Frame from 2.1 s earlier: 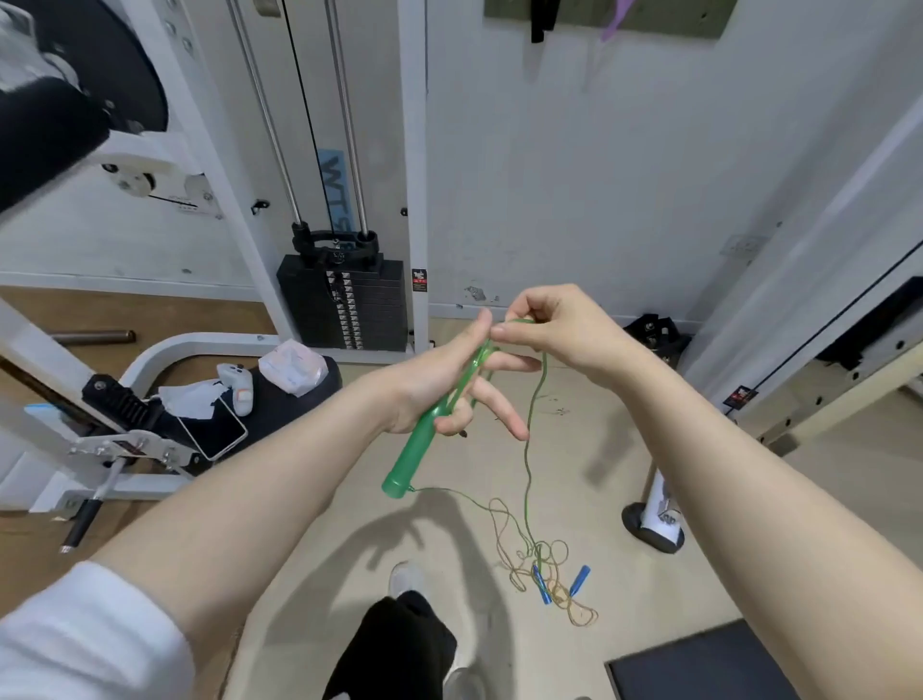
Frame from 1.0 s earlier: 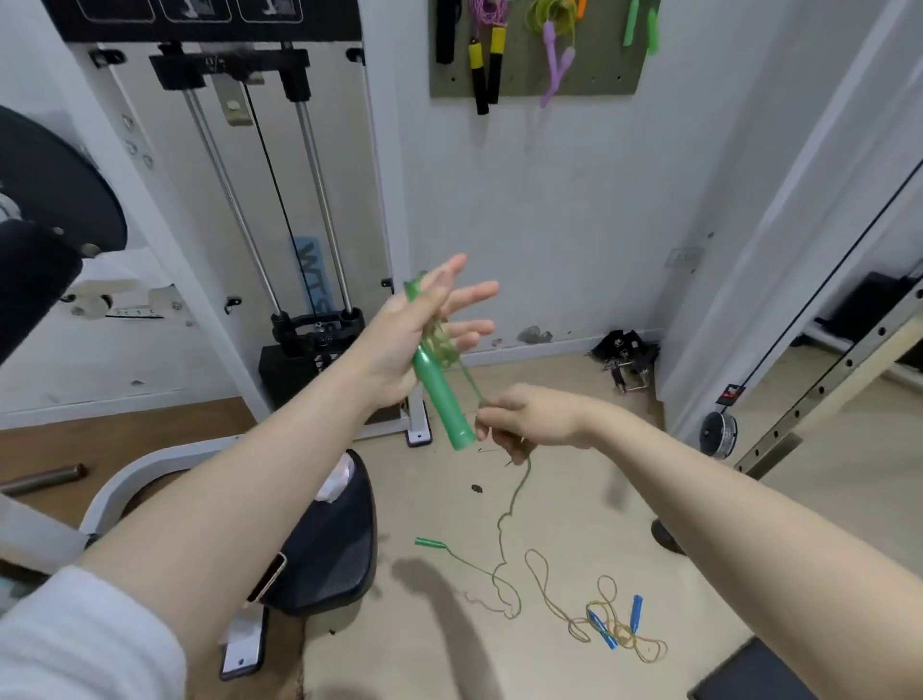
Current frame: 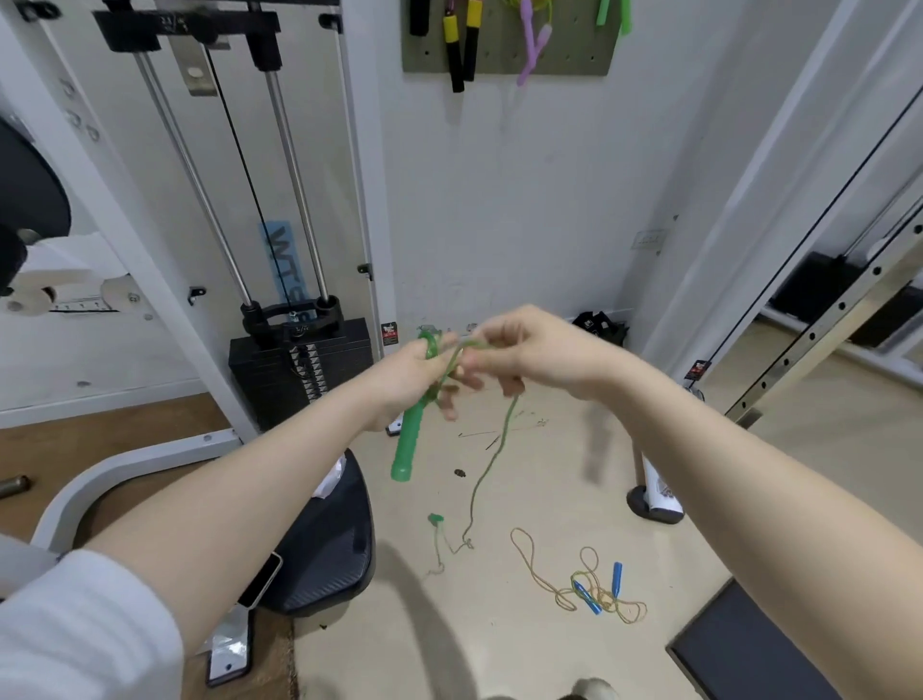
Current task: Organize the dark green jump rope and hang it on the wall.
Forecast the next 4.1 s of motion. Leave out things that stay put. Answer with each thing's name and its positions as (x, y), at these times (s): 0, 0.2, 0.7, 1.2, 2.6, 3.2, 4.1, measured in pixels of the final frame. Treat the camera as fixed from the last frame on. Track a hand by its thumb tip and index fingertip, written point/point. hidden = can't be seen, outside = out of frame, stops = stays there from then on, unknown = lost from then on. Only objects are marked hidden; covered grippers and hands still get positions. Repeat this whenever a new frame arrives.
green jump rope: (433, 382) (456, 375) (438, 354) (508, 274) (621, 236) (659, 244) (629, 241)
left hand: (465, 346)/(470, 349) (484, 298)/(535, 362) (451, 296)/(472, 312) (539, 225)/(541, 211) (659, 194)/(653, 188) (720, 202)/(703, 228) (646, 170)/(645, 212)
right hand: (461, 362)/(468, 373) (487, 313)/(497, 323) (463, 330)/(471, 337) (522, 358)/(523, 367) (632, 268)/(637, 288) (652, 240)/(670, 248) (636, 289)/(637, 299)

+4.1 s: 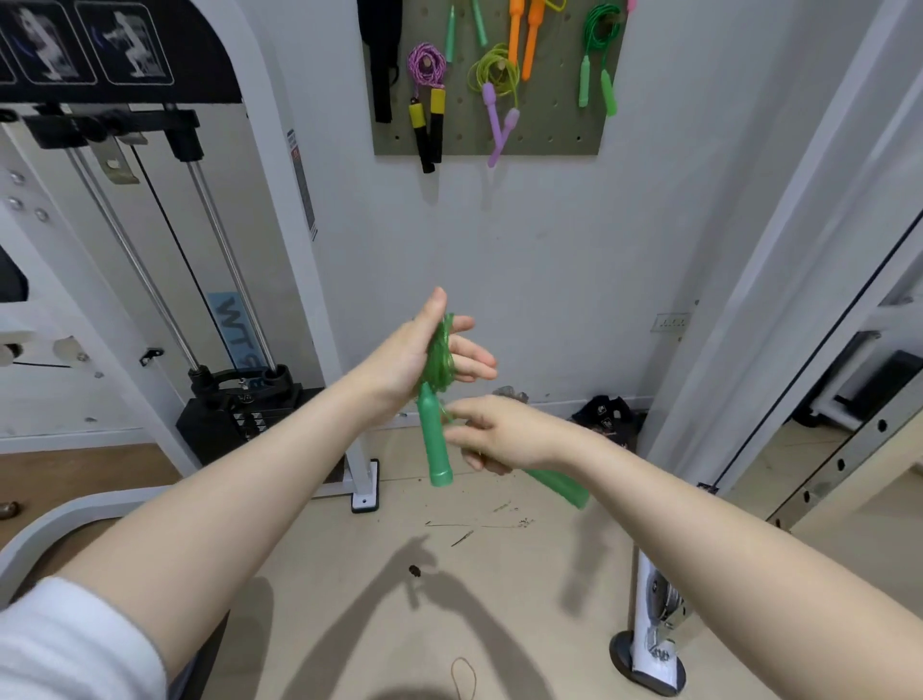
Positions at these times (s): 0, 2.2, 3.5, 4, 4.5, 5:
green jump rope: (437, 372) (395, 199) (441, 90) (469, 57) outside outside
left hand: (442, 289)/(479, 333) (393, 192)/(400, 198) (446, 78)/(442, 73) (464, 33)/(465, 38) outside outside
right hand: (445, 434)/(446, 448) (381, 212)/(366, 198) (456, 52)/(445, 63) (475, 61)/(473, 105) outside outside

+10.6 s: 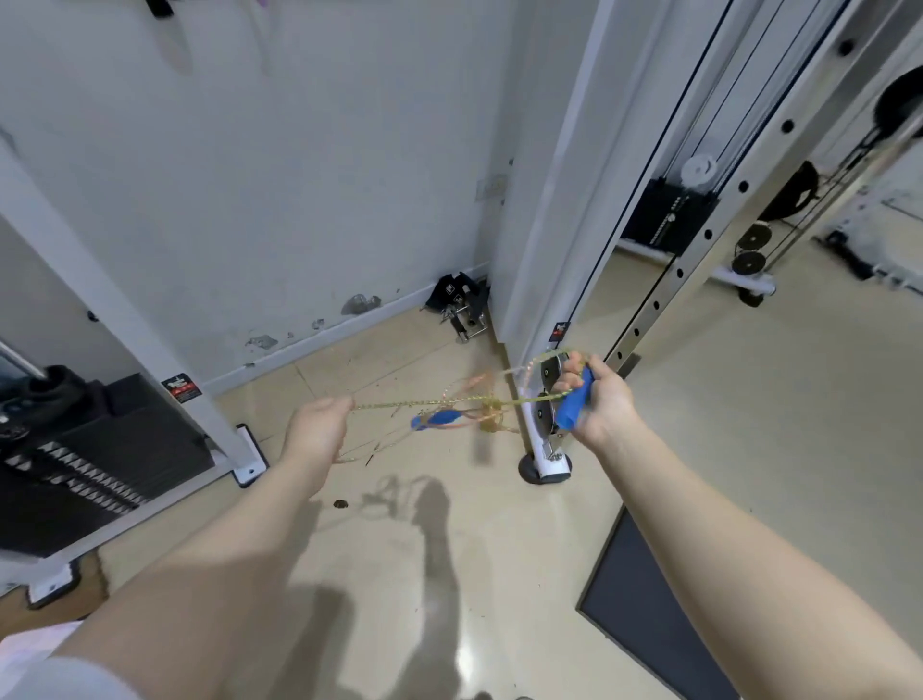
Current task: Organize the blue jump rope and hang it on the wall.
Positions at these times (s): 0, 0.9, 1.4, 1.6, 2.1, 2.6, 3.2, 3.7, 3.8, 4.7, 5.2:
blue-handled jump rope with yellow-orange cord: (490, 407) (604, 421) (603, 374) (610, 359) (584, 381) (576, 373) (563, 364) (601, 344) (593, 349) (507, 402) (428, 403)
left hand: (346, 403)/(333, 417) (593, 417)/(570, 385) (608, 377)/(617, 394) (609, 350)/(620, 364) (592, 353)/(605, 364) (585, 366)/(589, 357) (594, 372)/(592, 352) (558, 320)/(564, 359) (546, 324)/(553, 359) (498, 360)/(519, 360) (338, 349)/(346, 370)
right hand: (590, 355)/(574, 357) (617, 391)/(520, 316) (643, 320)/(655, 324) (649, 291)/(634, 290) (616, 383)/(602, 350) (624, 358)/(620, 356) (591, 351)/(599, 339) (645, 312)/(637, 321) (646, 331)/(642, 328) (539, 348)/(528, 352) (546, 380)/(486, 364)

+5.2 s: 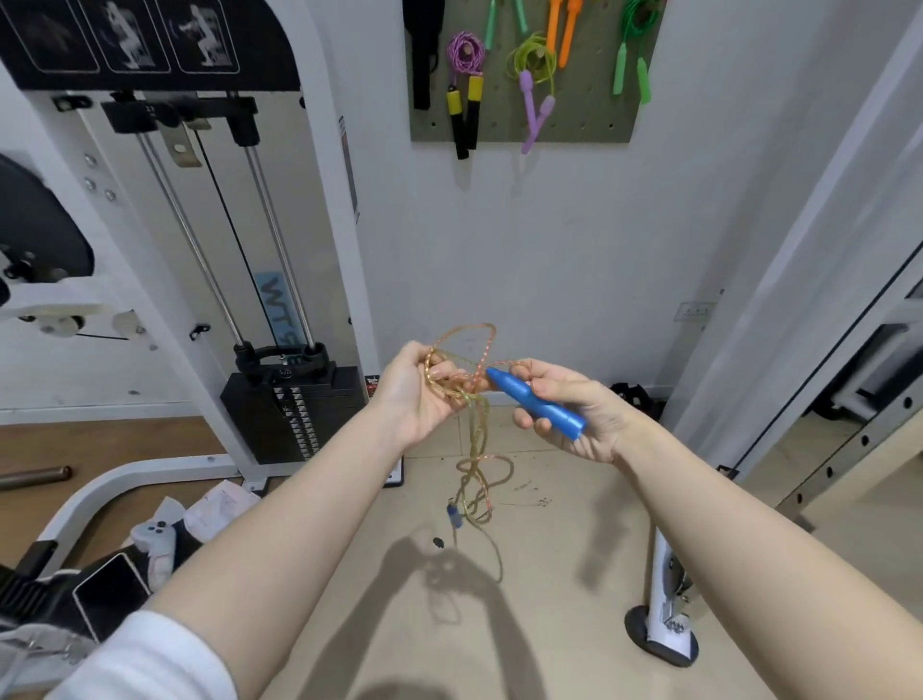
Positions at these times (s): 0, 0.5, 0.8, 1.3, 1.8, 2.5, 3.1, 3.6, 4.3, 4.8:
blue-handled jump rope with yellow-orange cord: (473, 404) (467, 417) (458, 431) (420, 439) (414, 438) (423, 463) (443, 441) (420, 441) (401, 396) (411, 434)
left hand: (439, 352)/(432, 361) (443, 364)/(435, 383) (440, 384)/(447, 378) (407, 379)/(409, 400) (352, 388)/(365, 397) (353, 358)/(334, 365) (299, 368)/(344, 387) (301, 395)/(296, 414) (352, 438)/(346, 391) (400, 446)/(406, 408)
right hand: (527, 392)/(510, 382) (498, 397)/(504, 379) (484, 392)/(496, 386) (419, 398)/(430, 408) (430, 355)/(427, 373) (434, 419)/(461, 412) (525, 435)/(529, 441) (518, 353)/(514, 372) (445, 363)/(424, 389) (462, 376)/(423, 392)

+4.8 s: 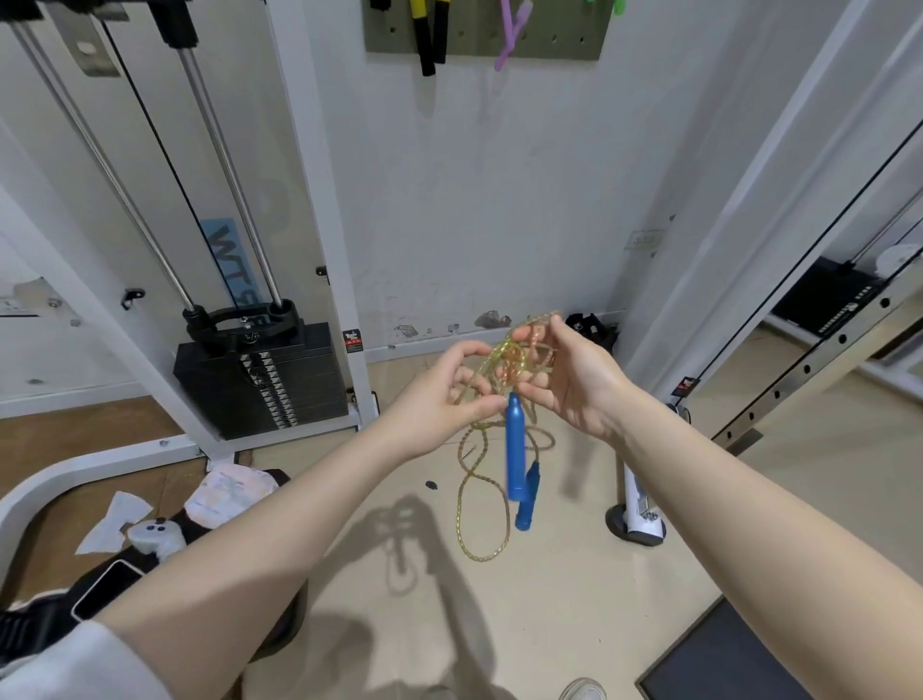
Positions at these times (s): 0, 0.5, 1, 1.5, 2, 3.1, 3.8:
blue-handled jump rope with yellow-orange cord: (508, 382) (475, 380) (484, 374) (473, 412) (470, 394) (427, 414) (450, 397)
left hand: (506, 396)/(500, 356) (470, 363)/(474, 368) (471, 375)/(483, 386) (438, 418)/(448, 443) (434, 377)/(424, 393) (359, 374)/(370, 365) (408, 314)/(424, 301)
right hand: (547, 316)/(513, 337) (510, 336)/(487, 346) (506, 374)/(503, 347) (544, 356)/(538, 341) (514, 393)/(511, 382) (556, 354)/(541, 358) (442, 384)/(460, 422)

